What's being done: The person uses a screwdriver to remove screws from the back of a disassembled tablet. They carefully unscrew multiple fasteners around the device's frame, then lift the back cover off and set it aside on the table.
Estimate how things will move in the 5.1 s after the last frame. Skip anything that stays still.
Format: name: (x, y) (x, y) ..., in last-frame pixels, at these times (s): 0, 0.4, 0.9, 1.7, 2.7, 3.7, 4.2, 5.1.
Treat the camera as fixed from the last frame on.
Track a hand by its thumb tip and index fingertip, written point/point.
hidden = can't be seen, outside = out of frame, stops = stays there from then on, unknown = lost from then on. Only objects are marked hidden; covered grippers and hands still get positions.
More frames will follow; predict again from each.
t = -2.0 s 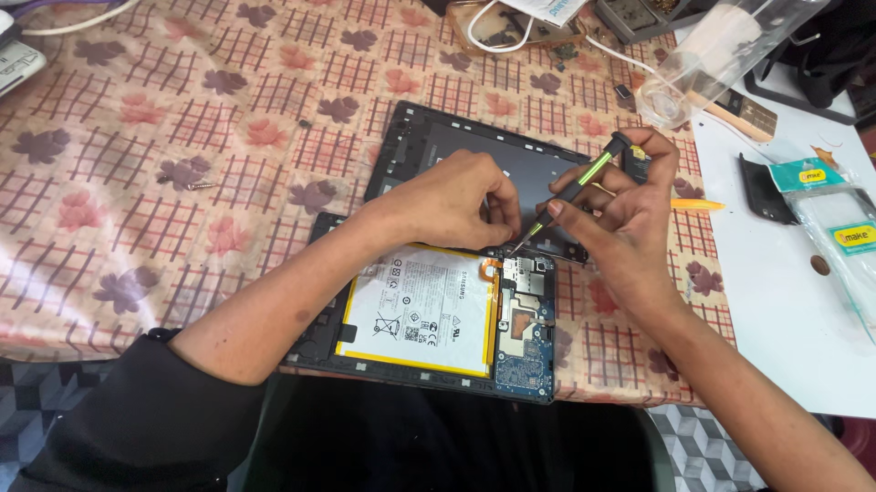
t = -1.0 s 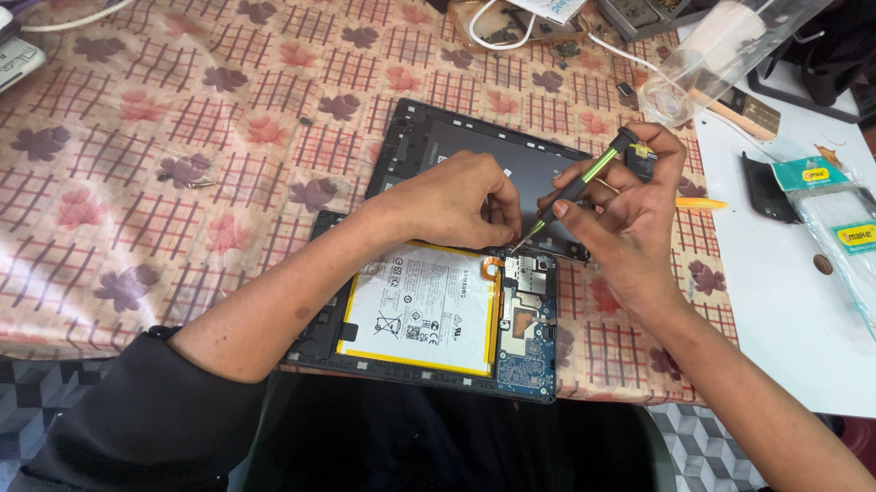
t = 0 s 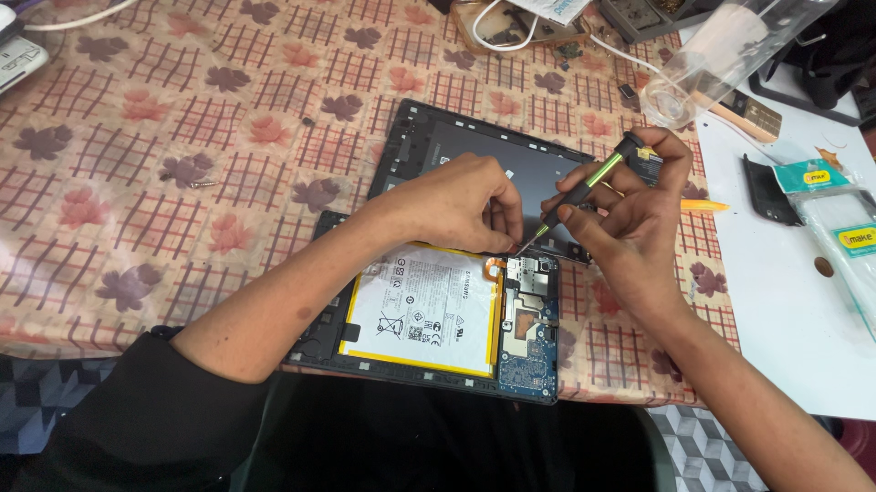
black and green precision screwdriver: (580, 190) (579, 189) (586, 188) (567, 199) (535, 214) (562, 202) (551, 193) (498, 133)
left hand: (504, 247)/(508, 241) (502, 246)/(508, 240) (502, 248)/(507, 237) (510, 227)/(511, 220) (470, 163)/(468, 160) (468, 162)/(465, 160) (465, 158)/(464, 154) (446, 143)/(440, 135)
right hand: (568, 210)/(631, 140) (567, 209)/(628, 138) (571, 205)/(641, 144) (548, 225)/(611, 157) (536, 242)/(563, 210) (554, 219)/(605, 171) (541, 220)/(588, 143) (490, 158)/(547, 92)

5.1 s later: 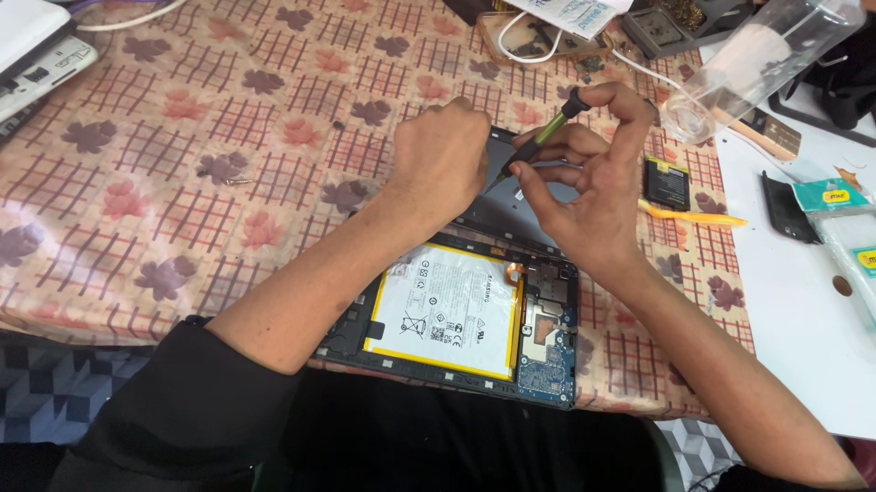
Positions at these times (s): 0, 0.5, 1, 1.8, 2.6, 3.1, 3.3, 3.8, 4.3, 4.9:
black and green precision screwdriver: (532, 145) (535, 149) (657, 192) (627, 206) (628, 207) (629, 208) (607, 217) (626, 225) (603, 221) (606, 210)
left hand: (475, 152)/(470, 143) (479, 151)/(472, 146) (541, 243)/(540, 235) (539, 268)/(541, 261) (541, 266)/(548, 263) (539, 264)/(542, 260) (543, 244)/(547, 244) (527, 213)/(535, 210) (494, 160)/(484, 162) (493, 160)/(483, 163)
right hand: (522, 168)/(585, 106) (523, 173)/(587, 111) (641, 201)/(727, 154) (613, 221)/(686, 168) (616, 222)/(689, 163) (613, 225)/(695, 167) (599, 240)/(658, 179) (582, 223)/(683, 182) (594, 236)/(646, 191) (611, 215)/(652, 175)

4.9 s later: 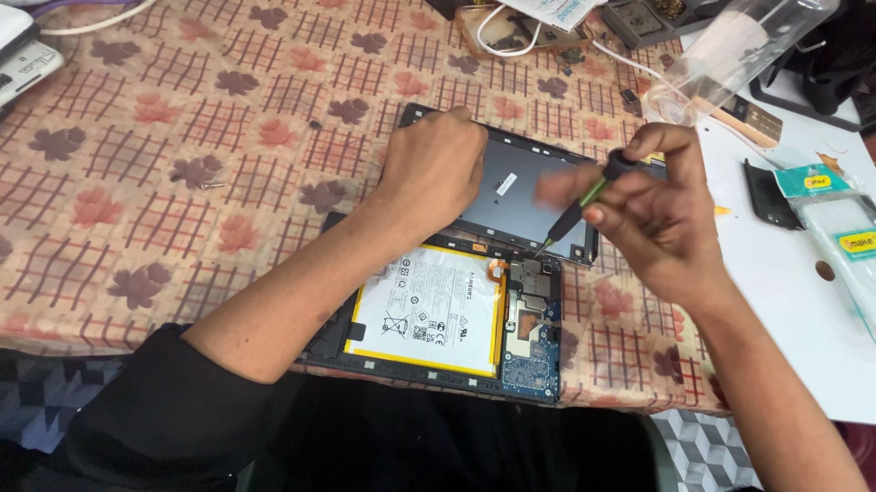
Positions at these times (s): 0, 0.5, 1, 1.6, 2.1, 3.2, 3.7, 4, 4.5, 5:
black and green precision screwdriver: (583, 202) (587, 205) (567, 151) (555, 154) (574, 156) (586, 194) (563, 209) stops
left hand: (470, 155)/(461, 159) (472, 156)/(463, 157) (475, 160)/(463, 158) (475, 164)/(468, 160) (499, 185)/(494, 181) (499, 207)/(506, 200) stops
right hand: (588, 208)/(626, 166) (561, 214)/(640, 155) (554, 177)/(623, 119) (541, 176)/(612, 125) (561, 173)/(633, 124) (567, 209)/(633, 137) (551, 227)/(607, 147) stops

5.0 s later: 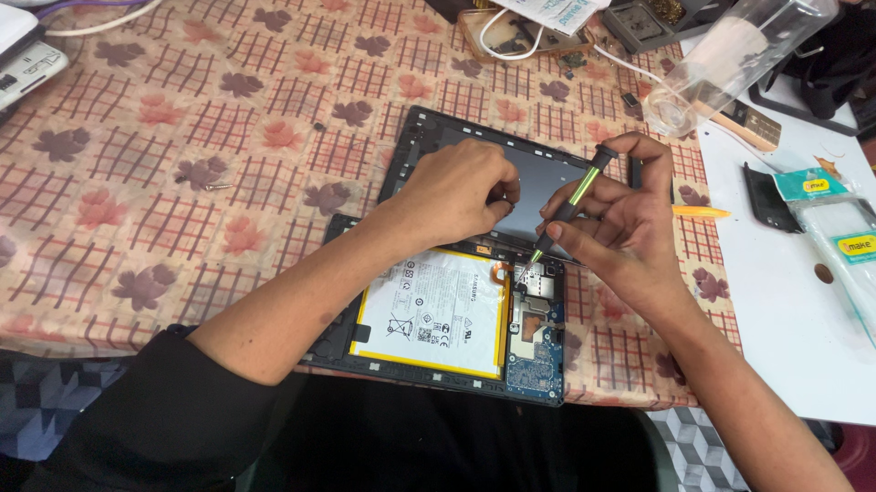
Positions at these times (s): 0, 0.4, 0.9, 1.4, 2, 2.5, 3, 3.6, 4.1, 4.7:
black and green precision screwdriver: (565, 212) (566, 213) (567, 240) (562, 250) (571, 243) (561, 239) (551, 245) (558, 249) stops
right hand: (551, 226)/(607, 152) (554, 232)/(610, 153) (554, 254)/(610, 208) (556, 264)/(595, 214) (545, 252)/(618, 197) (571, 244)/(605, 201) (557, 260)/(582, 205) (559, 260)/(592, 223) (546, 264)/(610, 205) (540, 268)/(606, 205)

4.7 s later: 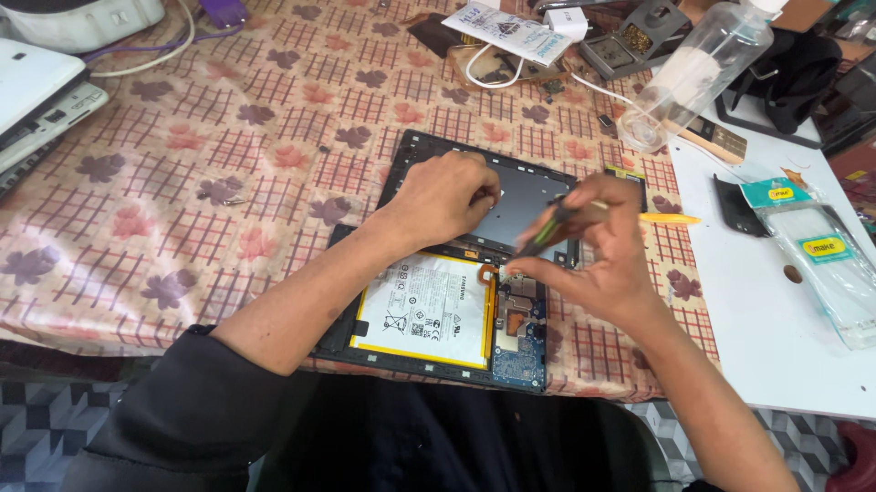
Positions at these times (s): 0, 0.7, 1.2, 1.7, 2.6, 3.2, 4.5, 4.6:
black and green precision screwdriver: (539, 238) (535, 243) (562, 179) (574, 188) (573, 210) (576, 211) (575, 227) (575, 227)
left hand: (487, 202)/(488, 200) (485, 200)/(486, 194) (483, 201)/(488, 199) (492, 215)/(500, 206) (517, 300)/(528, 284) (520, 298)/(529, 287) (512, 295)/(531, 282) (511, 293)/(529, 281)
right hand: (521, 262)/(574, 200) (513, 263)/(569, 200) (553, 181)/(613, 146) (569, 187)/(627, 146) (574, 217)/(617, 156) (577, 220)/(623, 158) (581, 239)/(607, 168) (578, 236)/(607, 166)

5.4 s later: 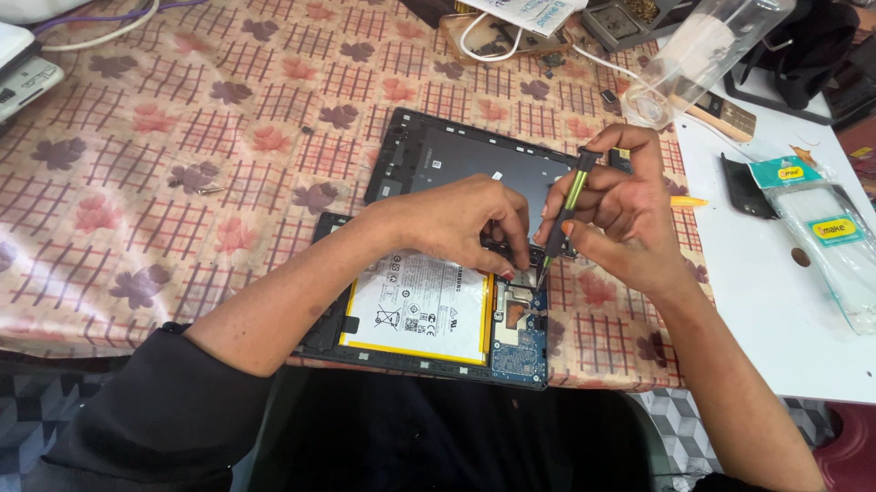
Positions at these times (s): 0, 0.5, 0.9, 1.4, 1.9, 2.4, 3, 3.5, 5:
black and green precision screwdriver: (565, 215) (564, 214) (564, 214) (564, 215) (572, 254) (580, 234) (572, 244) (570, 230) (591, 162)
left hand: (505, 282)/(524, 270) (505, 283)/(524, 270) (506, 283)/(523, 271) (506, 283)/(524, 270) (506, 279)/(522, 268) (504, 279)/(525, 266) (501, 279)/(519, 264) (506, 282)/(526, 267) (493, 116)/(504, 101)
right hand: (573, 227)/(599, 149) (571, 227)/(597, 151) (567, 227)/(596, 152) (569, 228)/(596, 150) (582, 264)/(609, 220) (563, 248)/(623, 182) (561, 269)/(597, 216) (567, 239)/(604, 192) (579, 184)/(653, 113)

